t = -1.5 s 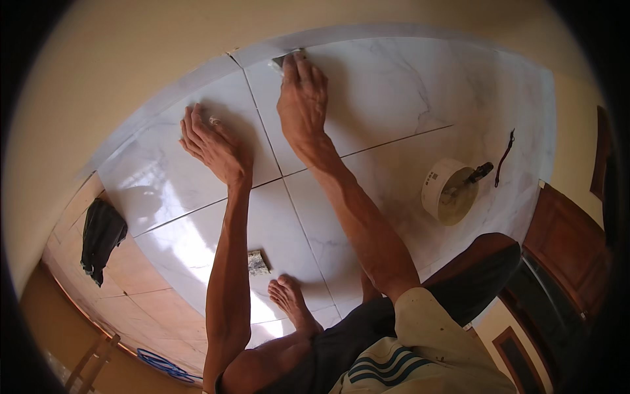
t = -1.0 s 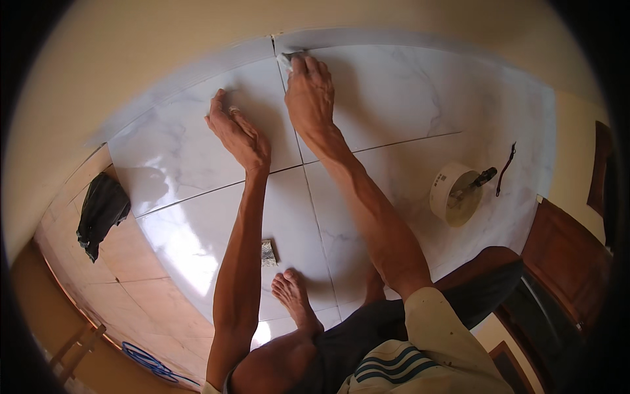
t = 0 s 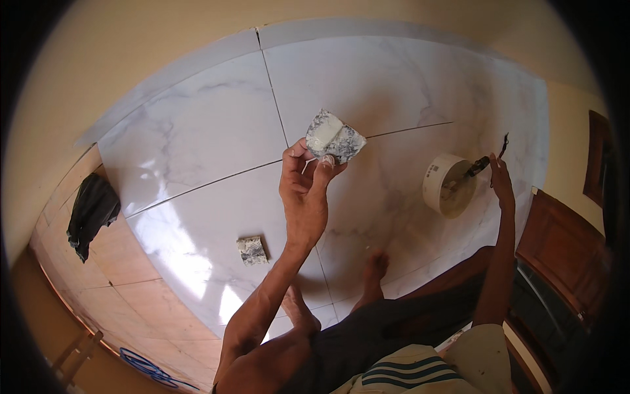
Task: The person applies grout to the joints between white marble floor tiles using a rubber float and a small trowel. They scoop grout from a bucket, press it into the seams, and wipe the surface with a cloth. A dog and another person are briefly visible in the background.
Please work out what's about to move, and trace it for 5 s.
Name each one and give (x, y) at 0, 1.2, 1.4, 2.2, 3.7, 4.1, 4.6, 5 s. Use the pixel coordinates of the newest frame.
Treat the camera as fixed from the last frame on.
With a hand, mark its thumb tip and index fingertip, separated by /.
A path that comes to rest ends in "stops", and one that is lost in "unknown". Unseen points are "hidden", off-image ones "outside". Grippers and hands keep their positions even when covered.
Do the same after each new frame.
grout-covered rubber float: (333, 138) (318, 148) (318, 156) (304, 175) (336, 154) (342, 116) (331, 46) (360, 52)
small trowel with dark handle: (471, 171) (386, 201) (368, 200) (363, 197) (455, 188) (430, 207) stops
left hand: (327, 159)/(318, 138) (316, 177)/(289, 142) (314, 186)/(290, 152) (298, 197)/(293, 173) (321, 167)/(316, 143) (298, 140)/(286, 123) (191, 136)/(181, 120) (191, 140)/(180, 124)
right hand: (492, 154)/(494, 157) (415, 230)/(413, 205) (401, 225)/(396, 201) (404, 219)/(396, 190) (450, 185)/(452, 163) (344, 129)/(338, 120) (316, 60)/(327, 52) (345, 64)/(347, 49)

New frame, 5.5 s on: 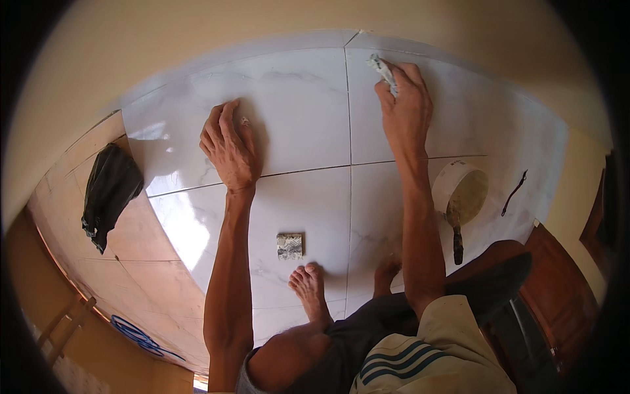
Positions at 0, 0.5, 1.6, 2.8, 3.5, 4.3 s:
grout-covered rubber float: (382, 72) (374, 54) (387, 52) (330, 57) (357, 58) (420, 68)
right hand: (380, 82)/(384, 71) (369, 62)/(374, 60) (386, 63)/(391, 57) (350, 66)/(354, 53) (352, 66)/(358, 50) (415, 76)/(418, 70)

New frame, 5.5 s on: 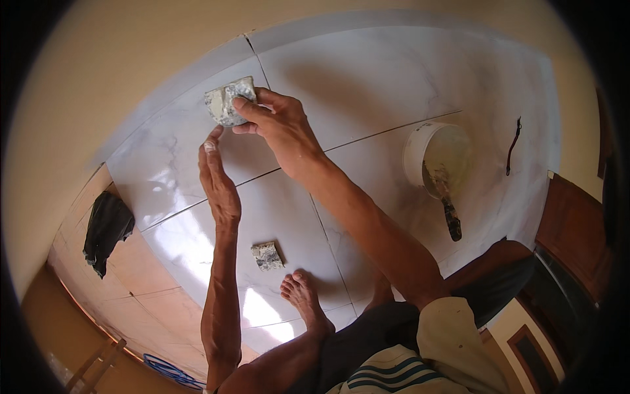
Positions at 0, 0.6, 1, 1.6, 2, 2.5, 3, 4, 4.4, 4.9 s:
grout-covered rubber float: (230, 101) (351, 150) (367, 163) (412, 187) (394, 173) (377, 184) (356, 188) (355, 165) (301, 98) (286, 64)
small trowel with dark handle: (446, 203) (446, 197) (466, 170) (461, 182) (443, 204) (420, 205) (429, 192) (436, 210) (438, 215) (438, 215)
left hand: (214, 144)/(225, 132) (346, 174)/(335, 152) (361, 184)/(353, 161) (403, 202)/(402, 181) (387, 198)/(384, 165) (362, 205)/(373, 173) (345, 211)/(344, 169) (346, 190)/(342, 154) (235, 153)/(219, 134) (177, 163)/(168, 149)
right hand: (243, 100)/(237, 103) (446, 199)/(452, 177) (466, 187)/(466, 166) (476, 196)/(470, 183) (470, 219)/(460, 203) (450, 220)/(438, 202) (451, 227)/(449, 206) (424, 192)/(427, 162) (311, 97)/(302, 90) (265, 74)/(269, 68)

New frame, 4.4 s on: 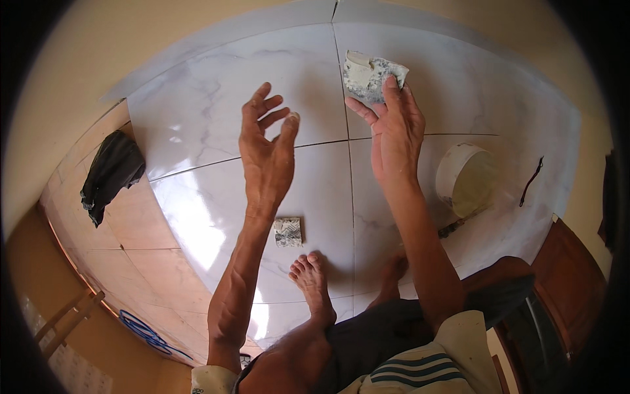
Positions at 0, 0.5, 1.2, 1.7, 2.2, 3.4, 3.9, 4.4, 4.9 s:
grout-covered rubber float: (373, 78) (358, 41) (435, 76) (460, 79) (451, 96) (469, 74) (392, 125) (360, 39) (355, 28)
square grout-stained rubber pad: (287, 231) (287, 231) (287, 231) (241, 228) (165, 234) (161, 230) stops
left hand: (286, 115)/(268, 93) (208, 116)/(201, 99) (216, 114)/(208, 99) (252, 234)/(221, 214) (167, 222)/(157, 240) (168, 230)/(148, 232) (139, 195)/(123, 189) (142, 120)/(123, 118) (141, 124)/(125, 119)
right hand: (386, 79)/(373, 71) (335, 44)/(339, 40) (430, 84)/(432, 76) (459, 91)/(456, 81) (456, 110)/(451, 95) (473, 87)/(463, 69) (387, 131)/(392, 116) (338, 46)/(344, 43) (335, 29)/(345, 24)

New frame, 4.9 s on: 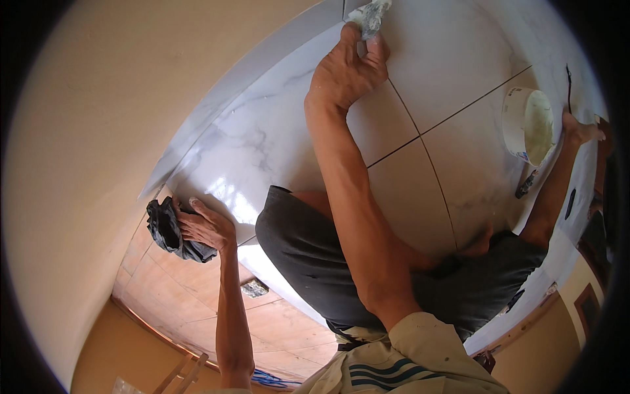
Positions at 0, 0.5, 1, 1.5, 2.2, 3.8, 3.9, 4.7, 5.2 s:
grout-covered rubber float: (369, 18) (347, 16) (338, 32) (369, 17) (379, 31) (359, 26) (372, 21) (338, 20) (356, 33)
right hand: (351, 27)/(356, 18) (339, 38)/(357, 20) (329, 45)/(334, 35) (359, 28)/(362, 26) (379, 46)/(380, 36) (352, 38)/(362, 16) (348, 31)/(356, 11) (328, 34)/outside (361, 52)/(352, 20)

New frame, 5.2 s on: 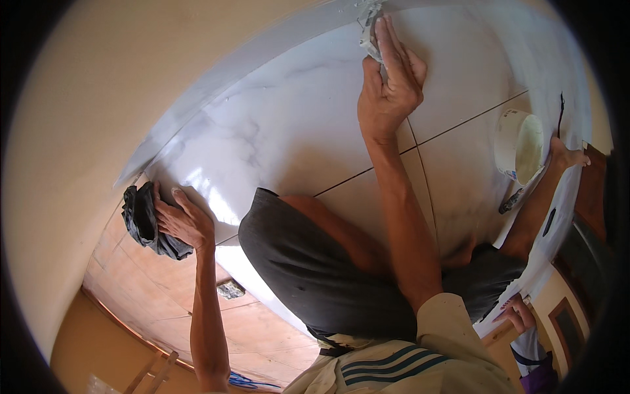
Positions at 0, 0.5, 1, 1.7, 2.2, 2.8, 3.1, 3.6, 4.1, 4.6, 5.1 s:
grout-covered rubber float: (371, 33) (406, 14) (388, 11) (405, 18) (394, 7) (398, 28) (377, 18) (377, 21) (368, 15) (382, 16) (367, 24)
right hand: (371, 53)/(371, 20) (392, 33)/(380, 32) (383, 31)/(371, 25) (397, 30)/(374, 29) (391, 26)/(367, 21) (392, 29)/(396, 26) (375, 23)/(377, 17) (377, 27)/(381, 21) (354, 24)/(355, 16) (369, 26)/(370, 17) (363, 34)/(374, 9)

